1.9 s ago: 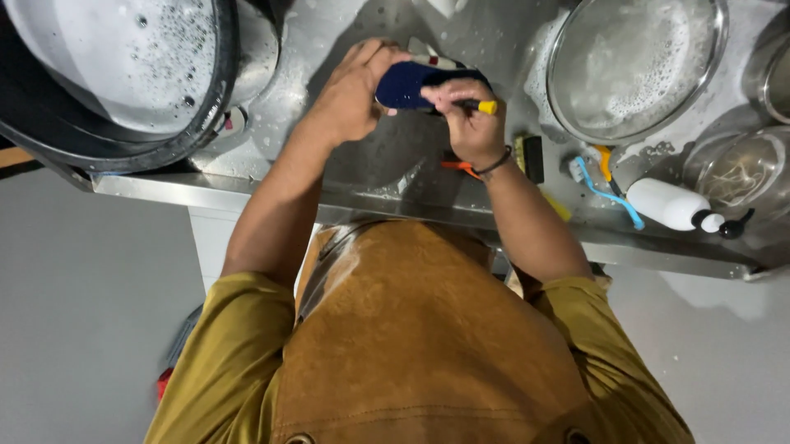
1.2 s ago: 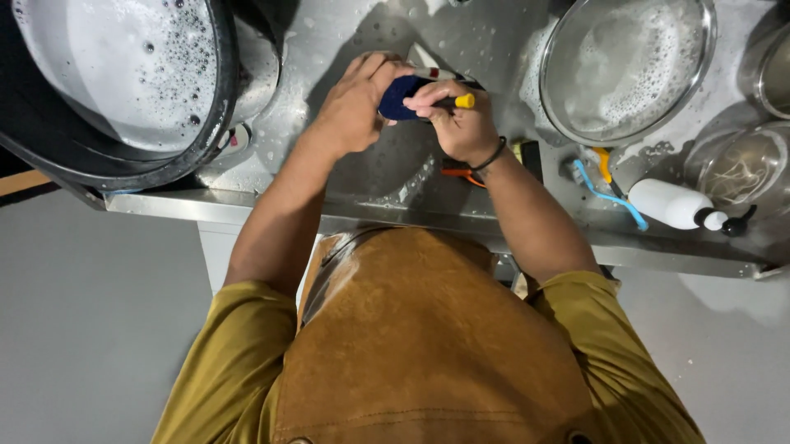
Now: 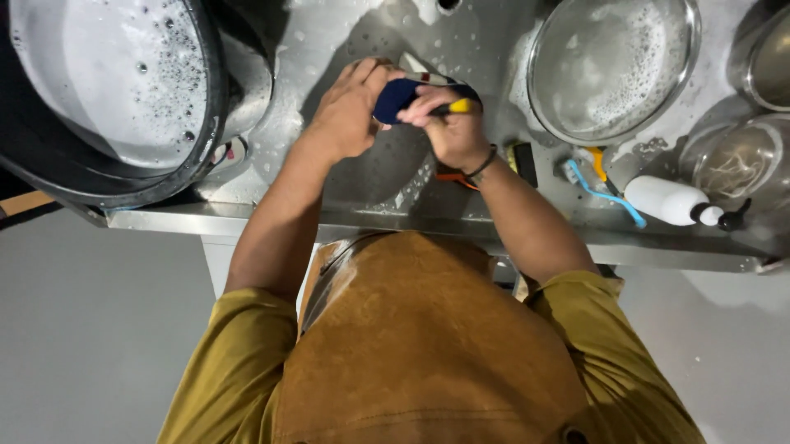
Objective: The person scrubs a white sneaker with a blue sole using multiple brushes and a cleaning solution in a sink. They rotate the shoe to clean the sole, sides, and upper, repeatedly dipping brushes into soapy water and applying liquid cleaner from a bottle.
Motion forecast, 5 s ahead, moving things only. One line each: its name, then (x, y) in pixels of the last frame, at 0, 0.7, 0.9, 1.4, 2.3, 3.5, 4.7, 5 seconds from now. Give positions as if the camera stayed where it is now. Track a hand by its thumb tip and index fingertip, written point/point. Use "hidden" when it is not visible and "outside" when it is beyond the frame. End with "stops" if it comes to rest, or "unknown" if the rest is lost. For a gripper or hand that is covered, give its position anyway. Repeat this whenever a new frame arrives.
white sneaker with blue sole: (417, 97) (416, 101) (414, 108) (420, 110) (431, 107) (433, 87) (440, 84) (437, 91)
thin black tool with yellow cap: (448, 109) (434, 109) (423, 108) (438, 111) (499, 103) (440, 93) (455, 111) (479, 95)
left hand: (372, 125)/(401, 68) (368, 136)/(395, 79) (366, 152)/(396, 86) (380, 140)/(402, 86) (371, 134)/(404, 80) (381, 115)/(403, 59) (380, 110)/(404, 61) (376, 111)/(405, 62)
right hand: (411, 111)/(405, 125) (412, 96)/(409, 112) (408, 102)/(400, 113) (412, 107)/(415, 115) (457, 119)/(455, 126) (414, 84)/(409, 84) (439, 102)/(426, 103) (453, 86)/(444, 85)

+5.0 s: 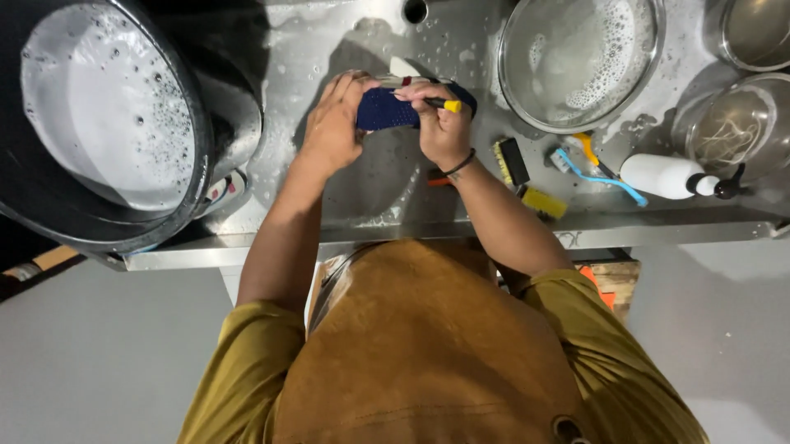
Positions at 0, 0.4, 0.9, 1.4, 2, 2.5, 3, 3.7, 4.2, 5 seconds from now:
white sneaker with blue sole: (411, 105) (408, 105) (411, 108) (407, 105) (400, 88) (399, 87) (406, 92) (371, 102) (352, 112) (331, 130)
thin black tool with yellow cap: (441, 104) (430, 97) (434, 96) (459, 112) (469, 54) (634, 133) (613, 136) stops
orange and black brush: (439, 180) (439, 180) (439, 180) (439, 180) (439, 180) (439, 180) (439, 180) (563, 89) (396, 114) (392, 78)
left hand: (357, 131)/(376, 82) (359, 131)/(375, 83) (361, 143)/(374, 85) (354, 138)/(368, 84) (366, 117)/(359, 71) (355, 95)/(341, 84) (331, 77)/(346, 83) (367, 148)/(362, 119) (356, 157)/(333, 124) (317, 182)/(290, 166)
right hand: (420, 99)/(413, 98) (402, 93)/(387, 98) (409, 91)/(395, 99) (447, 122)/(433, 128) (447, 74)/(433, 79) (618, 150)/(631, 124) (557, 159)/(571, 151) (561, 100)/(573, 99) (430, 92)/(435, 124) (422, 73)/(428, 92)

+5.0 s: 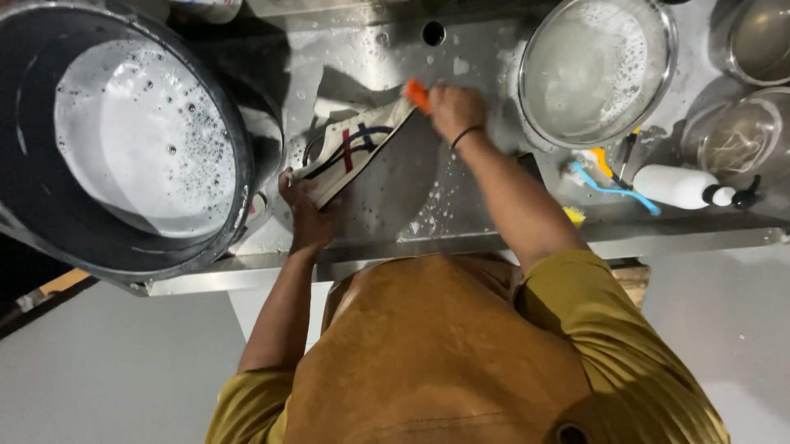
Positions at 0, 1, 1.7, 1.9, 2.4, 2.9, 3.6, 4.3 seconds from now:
white sneaker with blue sole: (351, 146) (353, 146) (377, 122) (374, 132) (386, 123) (388, 119) (383, 140) (382, 135)
orange and black brush: (430, 101) (445, 103) (464, 143) (454, 159) (449, 176) (456, 167) (558, 76) (439, 140)
left hand: (337, 198)/(311, 182) (342, 183)/(296, 153) (417, 162)/(416, 123) (413, 165)/(410, 131) (420, 156)/(430, 120) (429, 156)/(439, 122) (395, 180)/(381, 142) (381, 177)/(370, 149)
right hand: (439, 88)/(444, 107) (455, 89)/(461, 114) (480, 107)/(484, 137) (480, 110)/(487, 136) (482, 125)/(491, 125) (484, 119)/(496, 119) (565, 69)/(570, 88) (449, 122)/(450, 146)

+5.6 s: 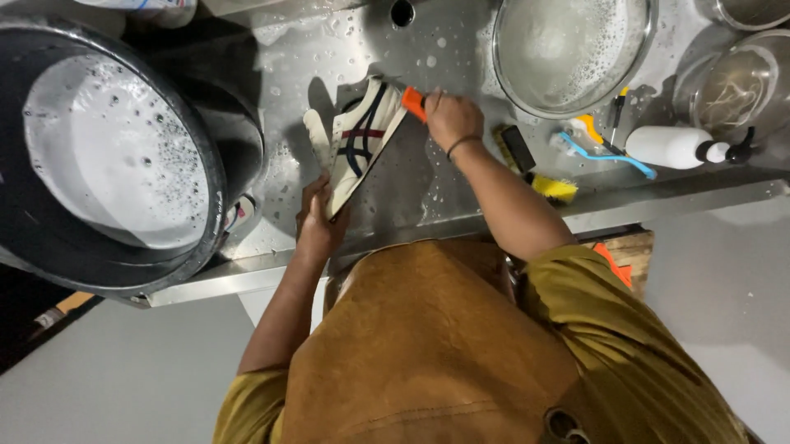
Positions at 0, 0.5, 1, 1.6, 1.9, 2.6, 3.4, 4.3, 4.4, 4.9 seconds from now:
white sneaker with blue sole: (362, 138) (356, 125) (377, 114) (368, 133) (318, 145) (382, 145) (355, 186) (338, 152) (340, 147) (356, 138)
orange and black brush: (425, 109) (560, 29) (455, 115) (490, 125) (447, 170) (466, 174) stops
white pump bottle: (676, 147) (676, 147) (676, 147) (676, 147) (676, 147) (651, 151) (418, 185) (406, 183) (413, 175) (424, 155)
left hand: (347, 206)/(328, 193) (398, 143)/(361, 83) (409, 156)/(405, 106) (397, 173)/(380, 144) (343, 179)/(282, 157) (370, 182)/(374, 170) (344, 221)/(330, 215) (395, 140)/(377, 101) (395, 139)/(381, 101) (357, 178)/(353, 169)
right hand: (438, 90)/(443, 117) outside/(566, 31) (469, 91)/(475, 119) (482, 109)/(495, 124) (461, 173)/(468, 162) (683, 141)/(758, 138) (417, 143)/(427, 126) (376, 151)/(390, 118) (386, 141)/(395, 119) (401, 124)/(410, 89)

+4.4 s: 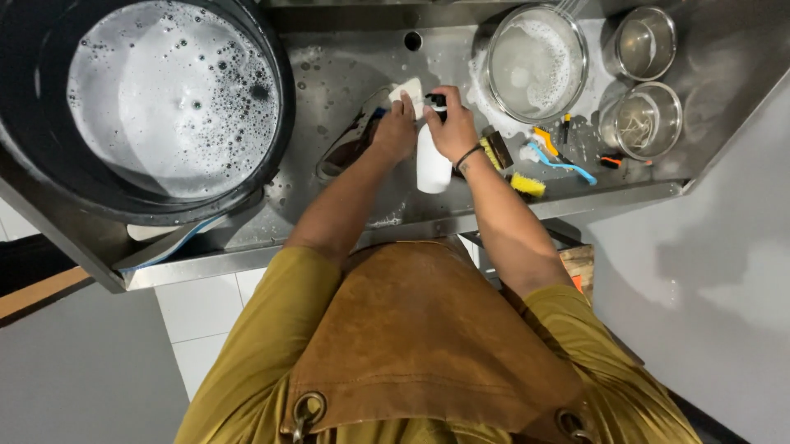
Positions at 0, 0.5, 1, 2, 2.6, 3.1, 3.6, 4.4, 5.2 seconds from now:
white sneaker with blue sole: (362, 133) (374, 130) (368, 118) (398, 128) (407, 123) (403, 107) (404, 106) (389, 116) (398, 119)
white pump bottle: (434, 150) (439, 140) (425, 156) (613, 140) stops
black block brush with yellow bristles: (496, 150) (496, 150) (496, 150) (496, 150) (488, 156) (474, 163) (480, 68) (422, 86) (424, 88)
left hand: (413, 129)/(403, 97) (372, 164)/(365, 160) (388, 159)/(386, 154) (376, 189)/(374, 175) (378, 186)/(381, 178) (390, 134)/(384, 129) (403, 124)/(397, 113) (394, 151)/(387, 146) (402, 155)/(392, 158)
right hand: (427, 107)/(435, 90) (432, 102)/(440, 76) (412, 119)/(414, 94) (633, 133)/(658, 128) (511, 172)/(506, 148) (494, 178)/(481, 150) (496, 55)/(502, 47) (415, 103)/(427, 86) (411, 108)/(425, 88)

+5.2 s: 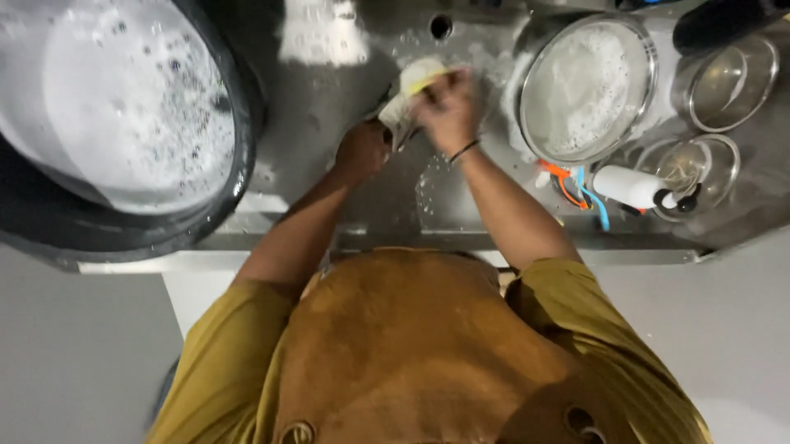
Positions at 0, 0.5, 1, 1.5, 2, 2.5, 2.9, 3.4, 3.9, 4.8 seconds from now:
white sneaker with blue sole: (397, 109) (411, 93) (398, 100) (398, 98) (402, 100) (403, 93) (401, 95) (399, 102) (394, 101) (415, 83)
black block brush with yellow bristles: (432, 85) (387, 117) (394, 110) (386, 118) (410, 110) (431, 74) (423, 83) (407, 104) (392, 92) (560, 78)
left hand: (392, 154)/(383, 152) (395, 135)/(393, 137) (389, 137)/(385, 138) (383, 142)/(376, 133) (384, 147)/(390, 128) (394, 142)/(378, 144) (392, 140)/(377, 140) (396, 134)/(381, 132) (399, 132)/(394, 118) (411, 99)/(405, 82)
right hand: (405, 119)/(426, 98) (395, 100)/(400, 98) (413, 90)/(416, 73) (414, 94)/(421, 93) (412, 108)/(437, 76) (426, 88)/(439, 80) (412, 100)/(414, 87) (392, 124)/(395, 100) (388, 117)/(388, 93) (564, 84)/(577, 81)

